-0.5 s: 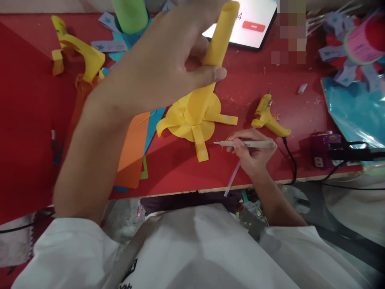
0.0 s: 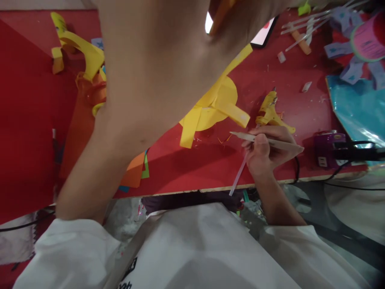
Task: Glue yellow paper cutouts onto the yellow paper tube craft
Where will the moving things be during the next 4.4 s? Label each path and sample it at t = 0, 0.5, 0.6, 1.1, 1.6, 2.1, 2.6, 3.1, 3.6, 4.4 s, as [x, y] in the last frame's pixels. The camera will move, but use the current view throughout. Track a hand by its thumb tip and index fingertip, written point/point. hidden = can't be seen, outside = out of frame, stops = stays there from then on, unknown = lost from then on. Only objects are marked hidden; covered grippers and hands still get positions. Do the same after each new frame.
yellow paper tube craft with flower base: [214, 98] [212, 108] [210, 106] [208, 108] [208, 111] stops
white pen: [265, 140] [277, 140] [284, 134] [264, 136] [236, 132] [233, 137] [228, 132] [230, 129] stops
right hand: [237, 137]/[235, 139] [248, 130]/[247, 138] [252, 126]/[251, 134] [251, 131]/[247, 134] [219, 134]/[217, 135] [218, 138]/[212, 139] [216, 135]/[212, 135] [217, 130]/[217, 128] stops

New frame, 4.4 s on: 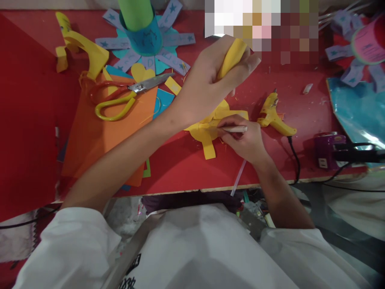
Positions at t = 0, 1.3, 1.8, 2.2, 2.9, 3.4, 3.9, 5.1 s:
yellow paper tube craft with flower base: [209, 113] [210, 114] [209, 114] [209, 114] [210, 98] stops
white pen: [230, 129] [230, 137] [232, 134] [232, 137] [241, 148] [232, 148] [234, 147] [235, 146]
left hand: [230, 81]/[228, 101] [254, 62]/[237, 66] [240, 72]/[226, 72] [251, 67]/[237, 68] [199, 152]/[200, 149] [198, 157]/[200, 154] [198, 159]/[201, 154] [198, 157]/[196, 154]
right hand: [216, 131]/[217, 128] [216, 139]/[217, 139] [220, 137]/[221, 136] [219, 140]/[221, 141] [228, 148]/[227, 146] [220, 148]/[220, 150] [222, 146]/[222, 149] [223, 145]/[224, 149]

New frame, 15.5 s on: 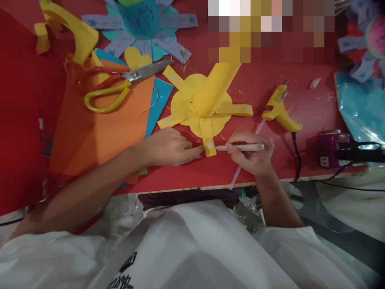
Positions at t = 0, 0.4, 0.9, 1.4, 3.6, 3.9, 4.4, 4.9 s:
white pen: [240, 148] [238, 146] [244, 143] [277, 149] [259, 117] [255, 111] [242, 86] [245, 82]
rounded yellow paper cutout: [138, 58] [138, 58] [138, 58] hidden [128, 55] outside hidden hidden
right hand: [225, 145]/[224, 151] [225, 144]/[225, 150] [233, 138]/[231, 142] [262, 143]/[265, 140] [251, 127]/[246, 109] [247, 125]/[243, 102] [254, 96]/[234, 77] [280, 122]/[280, 107]

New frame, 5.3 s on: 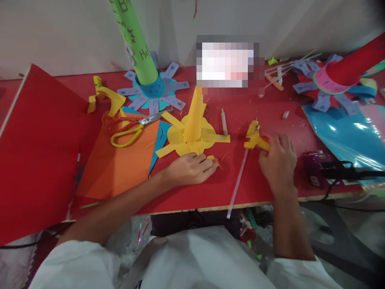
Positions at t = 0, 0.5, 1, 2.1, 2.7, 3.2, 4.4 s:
rounded yellow paper cutout: [211, 160] [215, 162] [215, 160] [216, 160] [215, 159] [215, 160] [222, 148]
yellow hot glue gun: [256, 138] [251, 164] [242, 183] [265, 151] stops
left hand: [207, 163]/[214, 163] [208, 174]/[209, 164] [207, 173]/[209, 164] [208, 164]/[208, 163] [206, 165]/[207, 165] [207, 165]/[206, 166] [205, 145]/[215, 149]
right hand: [266, 149]/[261, 135] [258, 166]/[253, 159] [256, 179]/[241, 176] [274, 163]/[270, 146] [226, 163]/[221, 164] [232, 158]/[228, 162] [233, 147]/[228, 148]

